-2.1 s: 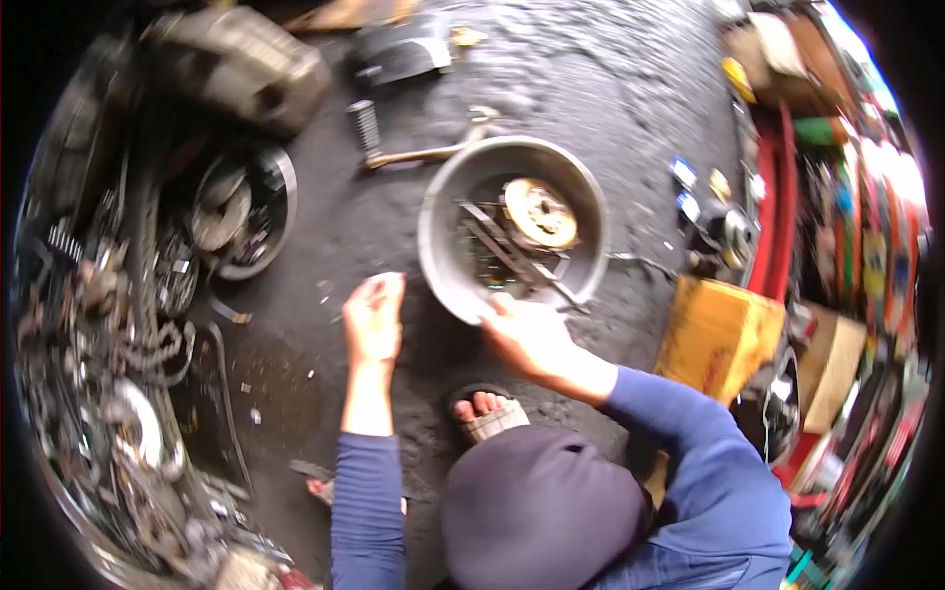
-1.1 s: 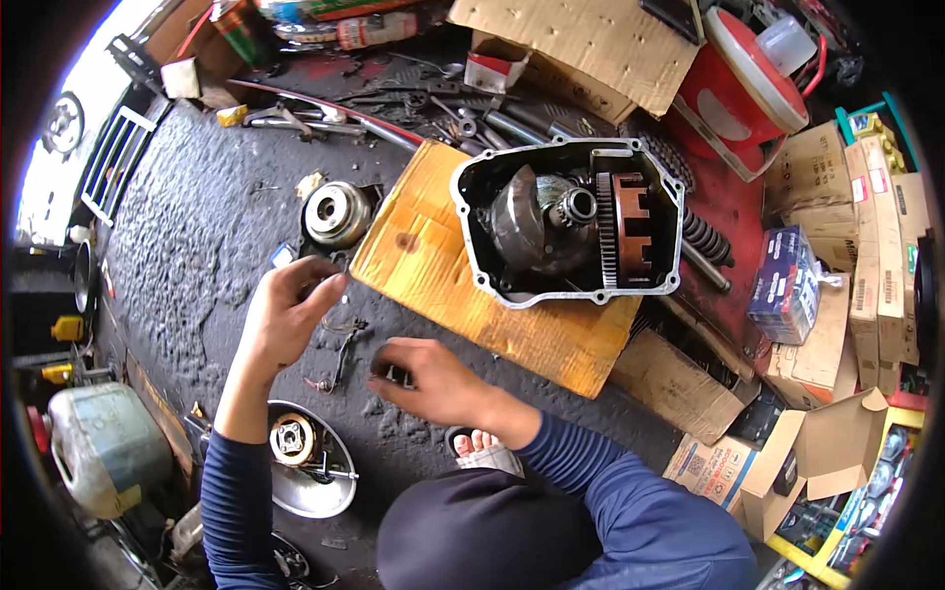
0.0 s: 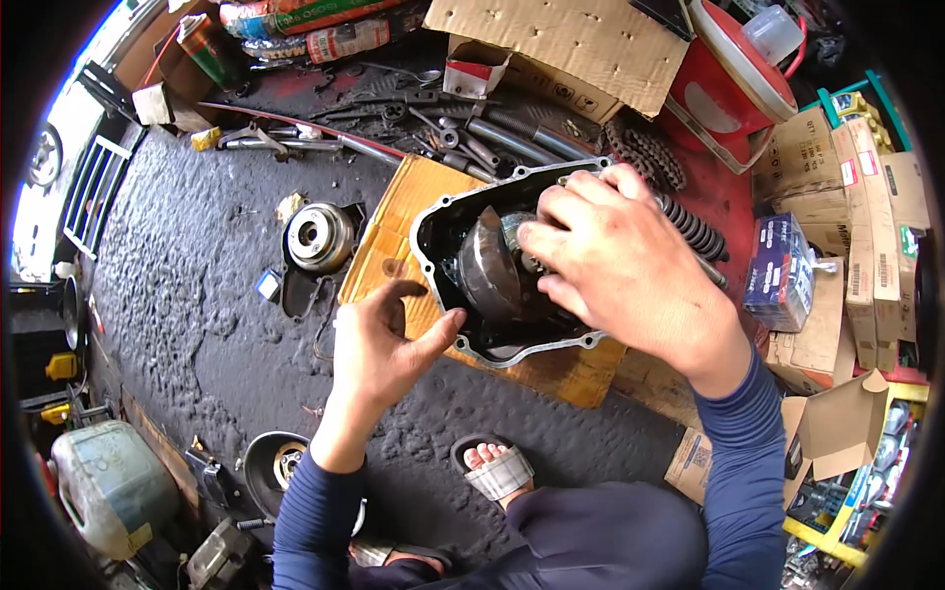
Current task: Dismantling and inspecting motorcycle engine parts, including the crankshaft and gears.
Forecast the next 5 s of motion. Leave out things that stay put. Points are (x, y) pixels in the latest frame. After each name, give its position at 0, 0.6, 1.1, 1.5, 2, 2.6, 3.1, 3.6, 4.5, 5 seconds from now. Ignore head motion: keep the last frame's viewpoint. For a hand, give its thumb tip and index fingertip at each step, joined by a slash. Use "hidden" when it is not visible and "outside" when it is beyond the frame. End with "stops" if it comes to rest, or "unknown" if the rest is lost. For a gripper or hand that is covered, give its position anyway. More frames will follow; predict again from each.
clutch basket with large gear: (632, 240) (632, 240) (614, 237) (619, 245) (708, 301) (308, 536) (314, 517) (320, 522) stops
metal clutch drum with splined shaft: (499, 263) (503, 254) (545, 239) (546, 245) (543, 273) hidden hidden hidden (497, 261) (476, 211)
left hand: (456, 321)/(419, 297) (522, 310)/(501, 195) (539, 277)/(531, 224) (547, 286)/(534, 238) (490, 281)/(489, 232) (229, 534)/(243, 516) (249, 522)/(249, 504) (258, 511)/(275, 505) (470, 309)/(471, 212) (434, 300)/(381, 184)
right hand: (560, 289)/(544, 241) (567, 279)/(547, 240) (616, 231)/(633, 191) (616, 234)/(627, 189) (781, 431)/(824, 163) (325, 554)/(297, 541) (331, 545)/(309, 531) (434, 549)/(410, 534) (556, 273)/(567, 249) (502, 220)/(518, 178)

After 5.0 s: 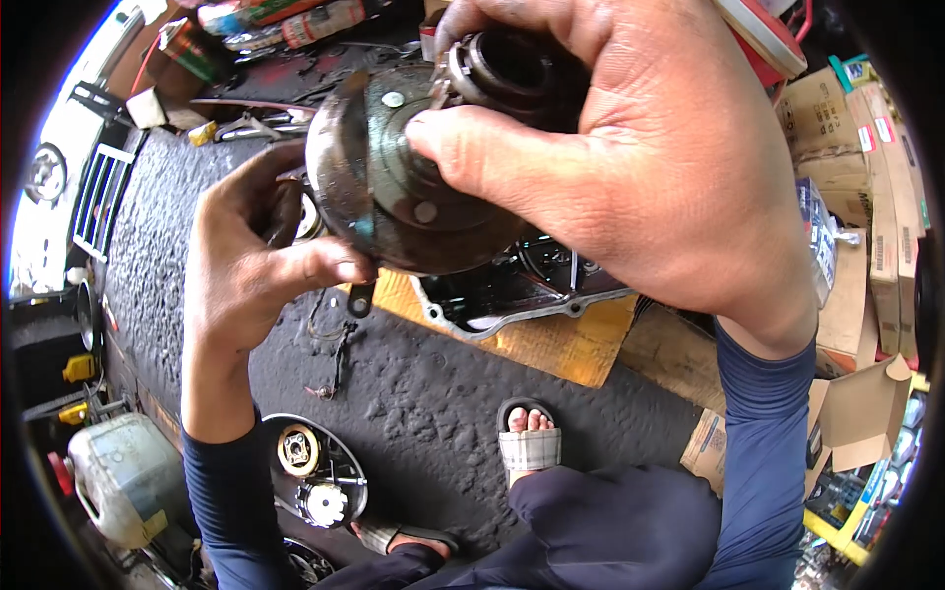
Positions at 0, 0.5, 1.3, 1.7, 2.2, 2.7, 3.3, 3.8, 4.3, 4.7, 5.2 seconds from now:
metal clutch drum with splined shaft: (421, 165) (251, 471) (306, 441) (288, 458) (288, 465) (273, 457) stops
small dark metal lever: hidden hidden hidden hidden hidden hidden (491, 219) (330, 319) hidden hidden hidden
left hand: (374, 260)/(331, 152) (216, 474)/(240, 483) (290, 490)/(288, 472) (273, 467)/(289, 473) (277, 470)/(289, 482) (243, 484)/(244, 474) (457, 242)/(462, 234) (314, 337)/(311, 317) (317, 457)/(307, 444) (456, 203)/(450, 196) (300, 496)/(287, 486)
right hand: (411, 160)/(434, 115) (223, 467)/(233, 434) (293, 413)/(294, 418) (261, 459)/(271, 442) (259, 466)/(263, 445) (396, 513)/(388, 485) (564, 470)/(520, 441) (685, 456)/(644, 450) (744, 212)/(718, 174) (741, 221)/(710, 187) (728, 217)/(702, 188)

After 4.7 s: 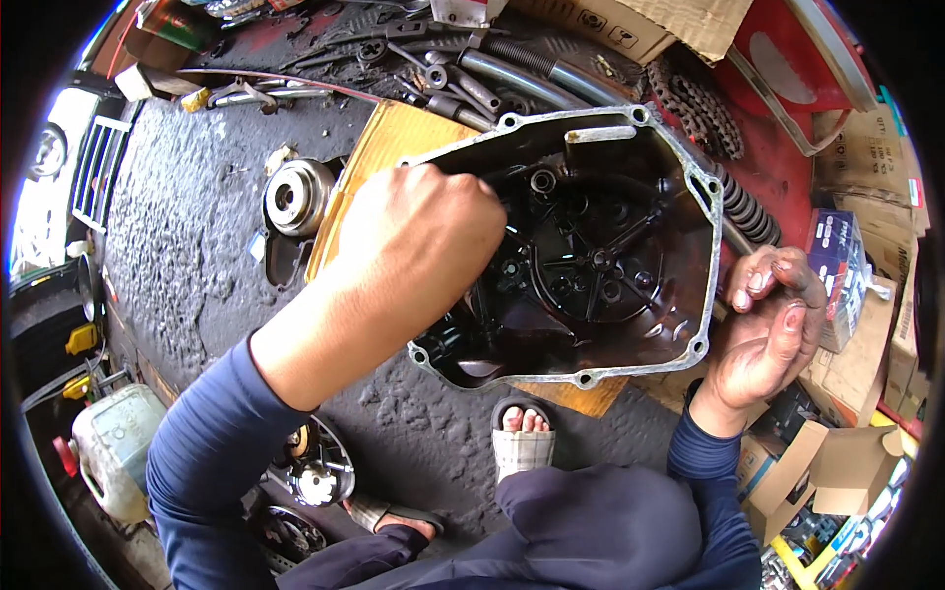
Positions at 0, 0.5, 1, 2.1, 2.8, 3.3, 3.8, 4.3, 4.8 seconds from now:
left hand: (468, 210)/(462, 196) (293, 474)/(281, 464) (449, 355)/(464, 318) (530, 232)/(537, 189) (461, 224)/(466, 200) (459, 261)/(454, 254) (375, 244)/(392, 211) (467, 251)/(464, 246) (451, 280)/(472, 248)
right hand: (803, 315)/(778, 255) (790, 300)/(769, 253) (772, 300)/(757, 263) (759, 287)/(749, 246) (758, 279)/(750, 240) (758, 283)/(751, 246) (755, 283)/(748, 245) (751, 302)/(745, 253) (744, 302)/(744, 252)

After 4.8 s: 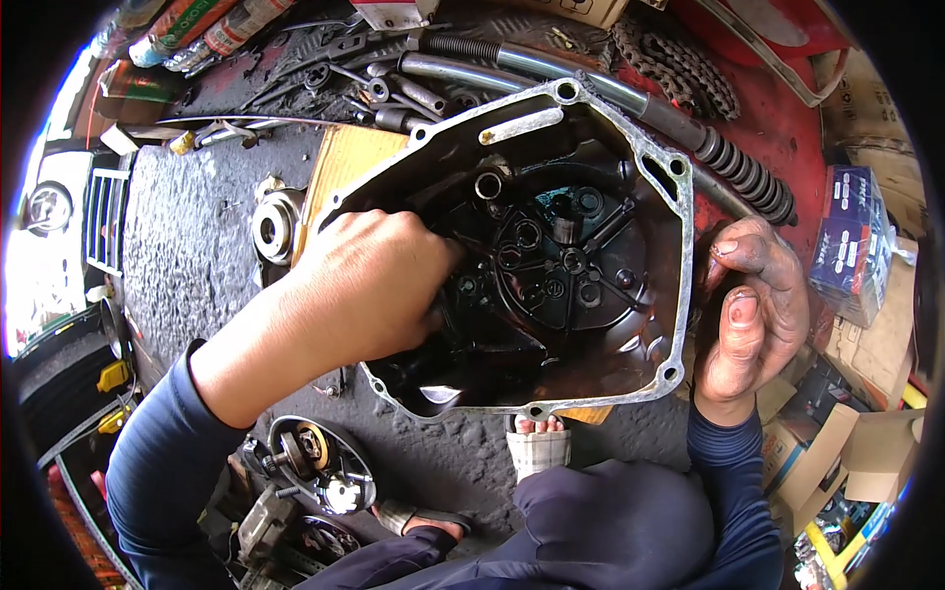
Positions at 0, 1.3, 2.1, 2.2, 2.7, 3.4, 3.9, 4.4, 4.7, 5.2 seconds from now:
metal lock washer: (527, 233) (527, 233) (527, 233) (527, 233) (527, 233) (527, 233) hidden hidden hidden (317, 391)
left hand: (411, 303)/(432, 266) (424, 279)/(417, 260) (462, 263)/(440, 264) (467, 266)/(448, 269) (456, 284)/(444, 297) (276, 286)/(272, 268) (496, 270)/(493, 263) (502, 242)/(505, 228) (505, 227)/(501, 221) (303, 391)/(319, 371)
right hand: (733, 304)/(731, 238) (732, 311)/(731, 249) (744, 312)/(738, 252) (743, 311)/(737, 253) (746, 315)/(739, 256) (772, 318)/(756, 238) (761, 303)/(750, 242) (768, 292)/(755, 235) (774, 298)/(761, 241) (803, 305)/(784, 234)

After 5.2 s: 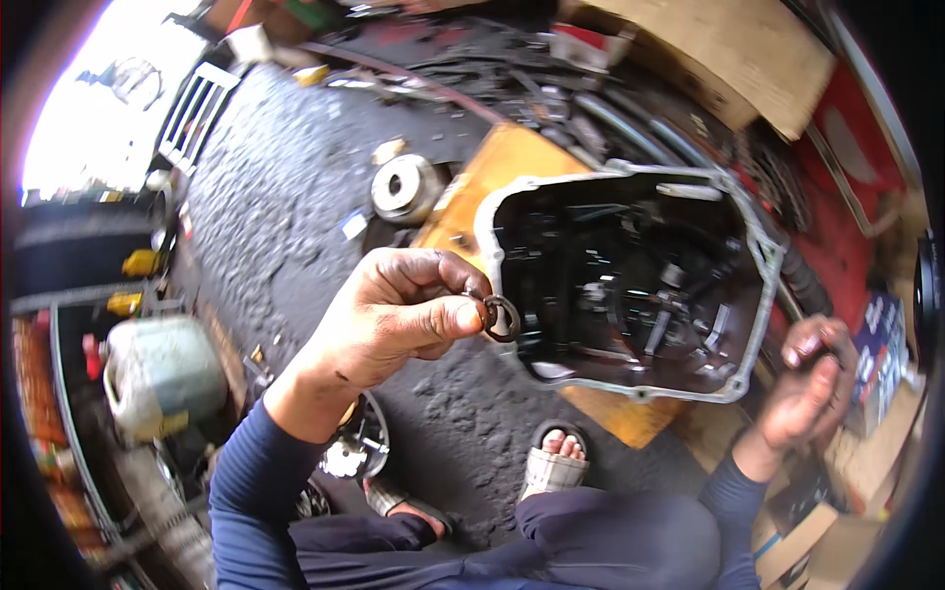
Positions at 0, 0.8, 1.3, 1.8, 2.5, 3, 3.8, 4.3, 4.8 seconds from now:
cylindrical metal nut: (672, 276) (672, 276) (672, 276) hidden hidden hidden (695, 274) hidden hidden
left hand: (477, 316)/(479, 308) (384, 418)/(371, 402) (411, 408)/(408, 386) (662, 283)/(666, 258) (670, 268)/(670, 261) (671, 278)/(676, 271) (624, 309)/(636, 283) (357, 417)/(346, 398) (650, 337)/(645, 336)
right hand: (833, 371)/(831, 320) (876, 390)/(868, 334) (824, 369)/(823, 331) (829, 371)/(827, 336) (844, 389)/(848, 338) (834, 381)/(838, 328) (842, 362)/(840, 312) (832, 365)/(827, 317) (859, 395)/(854, 348)

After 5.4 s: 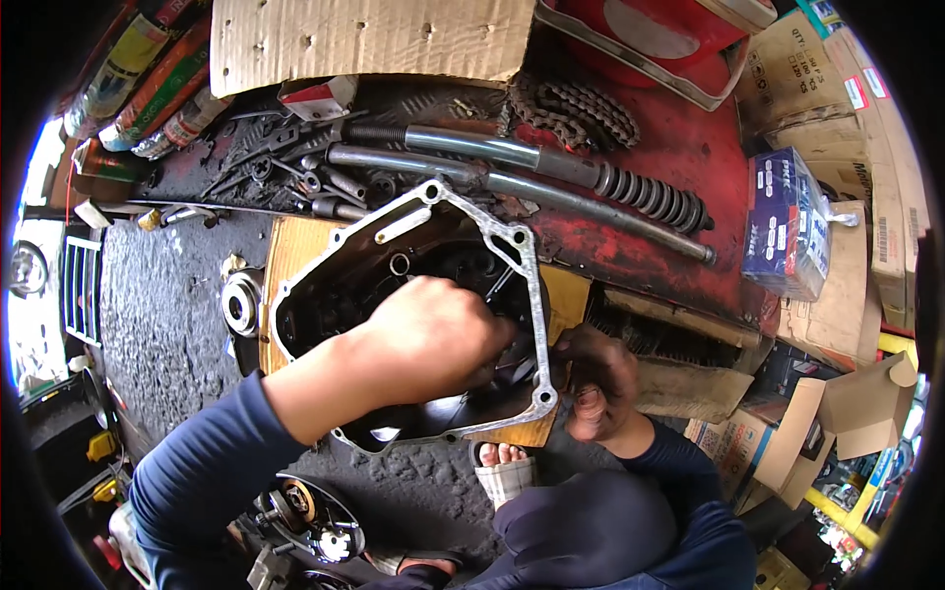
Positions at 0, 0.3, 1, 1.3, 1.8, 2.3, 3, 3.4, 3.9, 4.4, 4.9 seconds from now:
thin metal washer: hidden (550, 379) (625, 295) (628, 299) (671, 349) hidden hidden hidden hidden hidden hidden
left hand: (477, 361)/(472, 345) (442, 429)/(454, 397) (473, 290)/(465, 292) (483, 294)/(479, 288) (307, 395)/(304, 357) (286, 521)/(283, 511) (331, 521)/(322, 516) (317, 517)/(316, 513) (334, 498)/(328, 491) (335, 414)/(360, 399) (239, 558)/(252, 560)
right hand: (575, 393)/(569, 343) (535, 436)/(569, 377) (612, 310)/(634, 281) (612, 311)/(633, 282) (687, 365)/(699, 326) (362, 526)/(354, 523) (366, 516)/(353, 506) (400, 496)/(393, 484) (405, 508)/(388, 486) (549, 456)/(522, 414) (437, 536)/(418, 513)

